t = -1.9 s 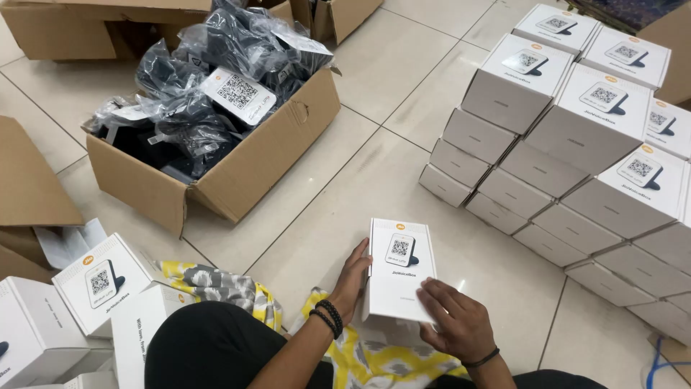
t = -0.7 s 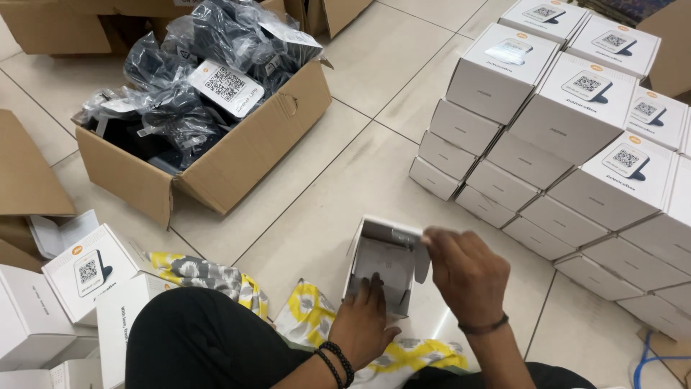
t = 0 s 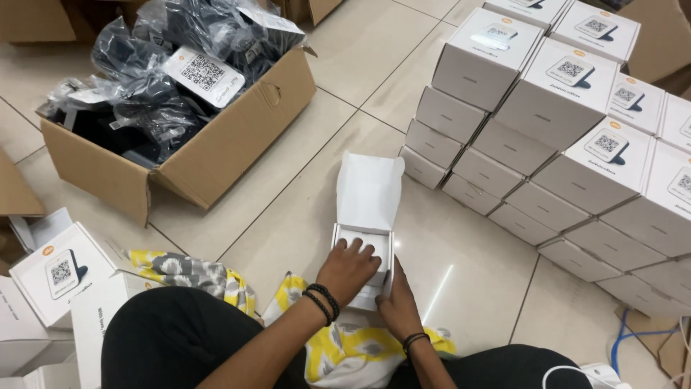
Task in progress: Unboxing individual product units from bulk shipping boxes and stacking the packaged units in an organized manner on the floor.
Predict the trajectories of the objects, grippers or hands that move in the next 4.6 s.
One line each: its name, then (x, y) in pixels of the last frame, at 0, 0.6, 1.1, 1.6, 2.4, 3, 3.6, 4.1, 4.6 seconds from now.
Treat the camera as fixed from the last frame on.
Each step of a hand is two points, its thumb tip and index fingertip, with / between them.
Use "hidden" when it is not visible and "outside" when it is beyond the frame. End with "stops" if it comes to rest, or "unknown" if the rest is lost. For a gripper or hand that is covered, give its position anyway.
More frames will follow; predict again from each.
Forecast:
white JioVoiceBox product box: (363, 254) (351, 253) (336, 227) stops
plastic-wrapped QR speaker: (162, 117) (162, 117) (168, 124) (167, 119) (192, 80) (390, 287) (386, 285) (376, 264) (382, 287)
left hand: (360, 269)/(367, 264) (352, 265)/(363, 243) (168, 121)/(152, 108) (143, 80)/(127, 81) (182, 100)/(168, 61) (351, 234)/(378, 244) (380, 267)/(383, 269) (364, 252)/(356, 249) (364, 258)/(344, 239)
right hand: (385, 296)/(396, 251) (378, 294)/(383, 248) (176, 274)/(173, 231) (142, 326)/(130, 294) (284, 279)/(277, 261) (438, 250)/(428, 241) (422, 264)/(450, 235) (433, 264)/(427, 259) (448, 263)/(476, 263)

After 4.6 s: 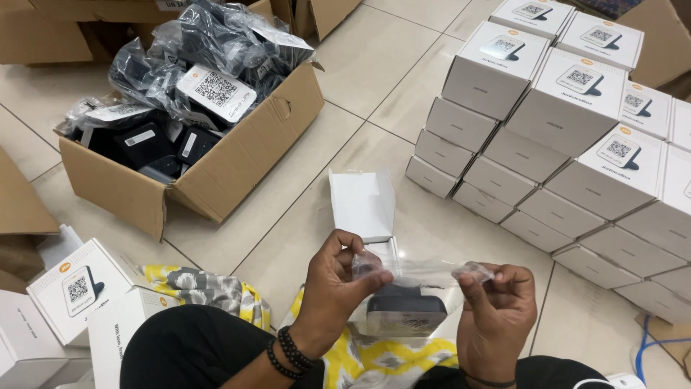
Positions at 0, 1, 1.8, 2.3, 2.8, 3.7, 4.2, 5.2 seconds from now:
white JioVoiceBox product box: (364, 232) (364, 232) (367, 246) (370, 252) (371, 251) (379, 263) (378, 271) (373, 274)
plastic-wrapped QR speaker: (405, 303) (393, 286) (365, 275) (369, 274) (370, 274) (373, 284) (371, 299) hidden
left hand: (387, 273)/(366, 254) (377, 267)/(355, 271) (355, 257)/(336, 241) (354, 260)/(351, 250) (347, 239)/(342, 220) (350, 265)/(346, 227) (346, 274)/(345, 227) (366, 303)/(346, 242)
right hand: (470, 277)/(498, 277) (412, 243)/(408, 235) (376, 250)/(382, 237) (367, 287)/(398, 250) (384, 241)/(409, 221) (406, 263)/(410, 241) (397, 272)/(408, 232) (376, 313)/(394, 255)

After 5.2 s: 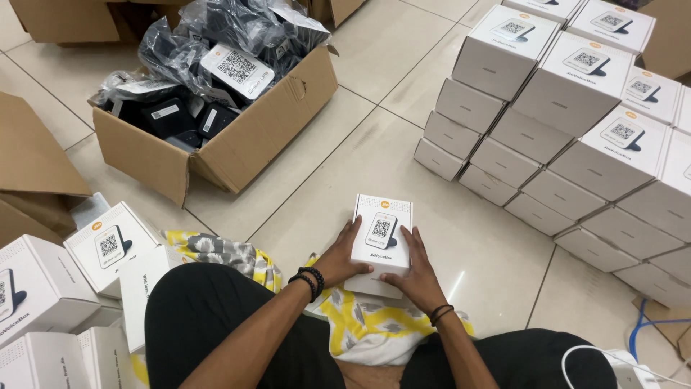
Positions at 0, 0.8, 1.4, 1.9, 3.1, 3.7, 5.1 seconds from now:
white JioVoiceBox product box: (380, 243) (391, 220) (390, 221) (542, 192) outside hidden (637, 43)
white JioVoiceBox product box: (38, 290) (38, 290) (38, 290) (38, 290) (38, 290) (38, 290) (409, 187)
left hand: (372, 272)/(355, 216) (365, 195)/(354, 231) (372, 231)/(358, 204) (458, 240)/(448, 193) (624, 79)/(612, 46) (206, 197)/(189, 158) (377, 177)/(380, 169)
right hand: (381, 280)/(400, 228) (437, 225)/(436, 206) (417, 227)/(434, 204) (505, 236)/(517, 222) (666, 95)/outside (259, 193)/(255, 162) (416, 231)/(437, 186)

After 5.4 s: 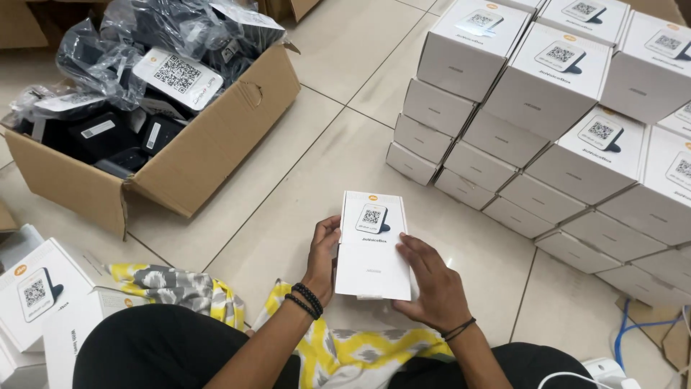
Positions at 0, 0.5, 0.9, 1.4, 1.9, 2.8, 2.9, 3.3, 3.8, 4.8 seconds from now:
white JioVoiceBox product box: (373, 245) (373, 248) (384, 246) (372, 263) (361, 259) (333, 237) stops
plastic-wrapped QR speaker: (97, 63) (97, 63) (97, 63) (97, 63) (97, 63) (97, 63) (97, 63) (97, 63) (124, 115) (369, 253)
cardboard carton of wrapped speakers: (154, 119) (154, 119) (154, 119) (154, 119) (154, 119) (162, 122) (158, 122) (178, 144) stops
left hand: (338, 231)/(342, 219) (357, 340)/(351, 341) (384, 315)/(383, 275) (393, 326)/(383, 275) (364, 293)/(370, 285) (187, 171)/(163, 165) (202, 173)/(178, 171) (115, 158)/(107, 126) (98, 101)/(106, 104) (331, 227)/(349, 216)
right hand: (397, 295)/(401, 247) (415, 270)/(412, 261) (408, 282)/(406, 275) (428, 241)/(428, 235) (389, 273)/(402, 233) (273, 265)/(277, 221) (265, 270)/(269, 227) (263, 280)/(265, 243) (324, 274)/(321, 242) (382, 277)/(387, 260)

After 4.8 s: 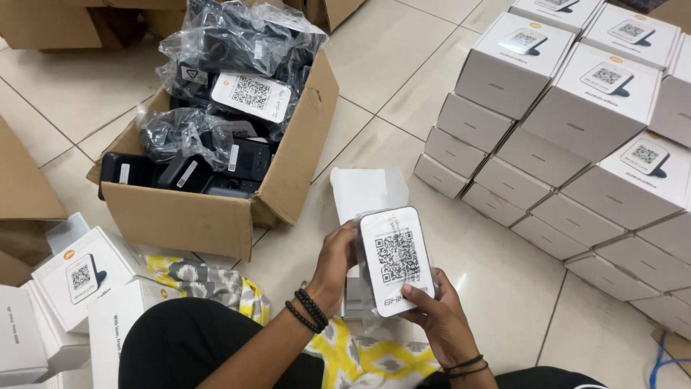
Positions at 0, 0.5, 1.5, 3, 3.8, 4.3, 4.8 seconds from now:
white JioVoiceBox product box: (365, 232) (365, 232) (379, 258) (393, 292) (388, 289) (408, 268) (415, 271)
plastic-wrapped QR speaker: (395, 260) (377, 265) (378, 280) (381, 316) hidden hidden hidden
left hand: (360, 232)/(377, 222) (371, 257)/(346, 227) (374, 270)/(355, 224) (357, 283)/(363, 248) (371, 307)/(364, 303) (389, 288)/(370, 274) (380, 261)/(371, 268)
right hand: (407, 285)/(411, 269) (383, 285)/(400, 284) (386, 298)/(417, 269) (402, 291)/(424, 253) (394, 324)/(399, 302) (436, 279)/(441, 251) (450, 274)/(457, 248)

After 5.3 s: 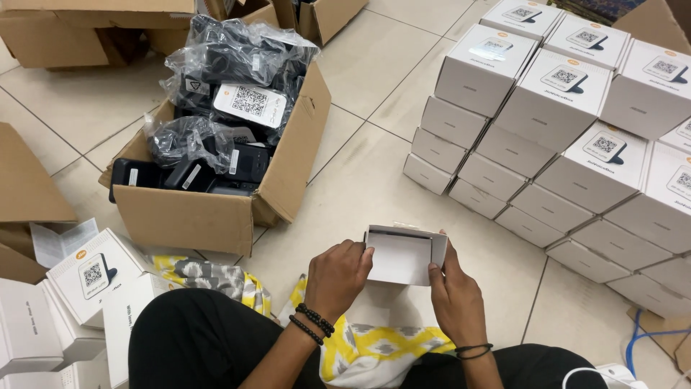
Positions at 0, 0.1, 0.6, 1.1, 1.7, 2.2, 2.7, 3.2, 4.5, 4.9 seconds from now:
white JioVoiceBox product box: (403, 255) (402, 255) (401, 251) (398, 251) (397, 252) (397, 254) (474, 283) (668, 125) hidden hidden
left hand: (370, 251)/(361, 261) (371, 251)/(361, 260) (369, 246)/(362, 242) (358, 234)/(360, 241) (385, 250)/(365, 222) (388, 276)/(363, 221) (442, 294)/(434, 225) (564, 125)/(577, 94) (78, 239)/(51, 209) outside
right hand: (432, 264)/(445, 232) (432, 265)/(445, 230) (428, 262)/(447, 229) (435, 254)/(439, 242) (425, 263)/(434, 230) (394, 278)/(432, 230) (471, 318)/(499, 257) (621, 173)/outside (131, 263)/(122, 219) (33, 366)/(39, 340)

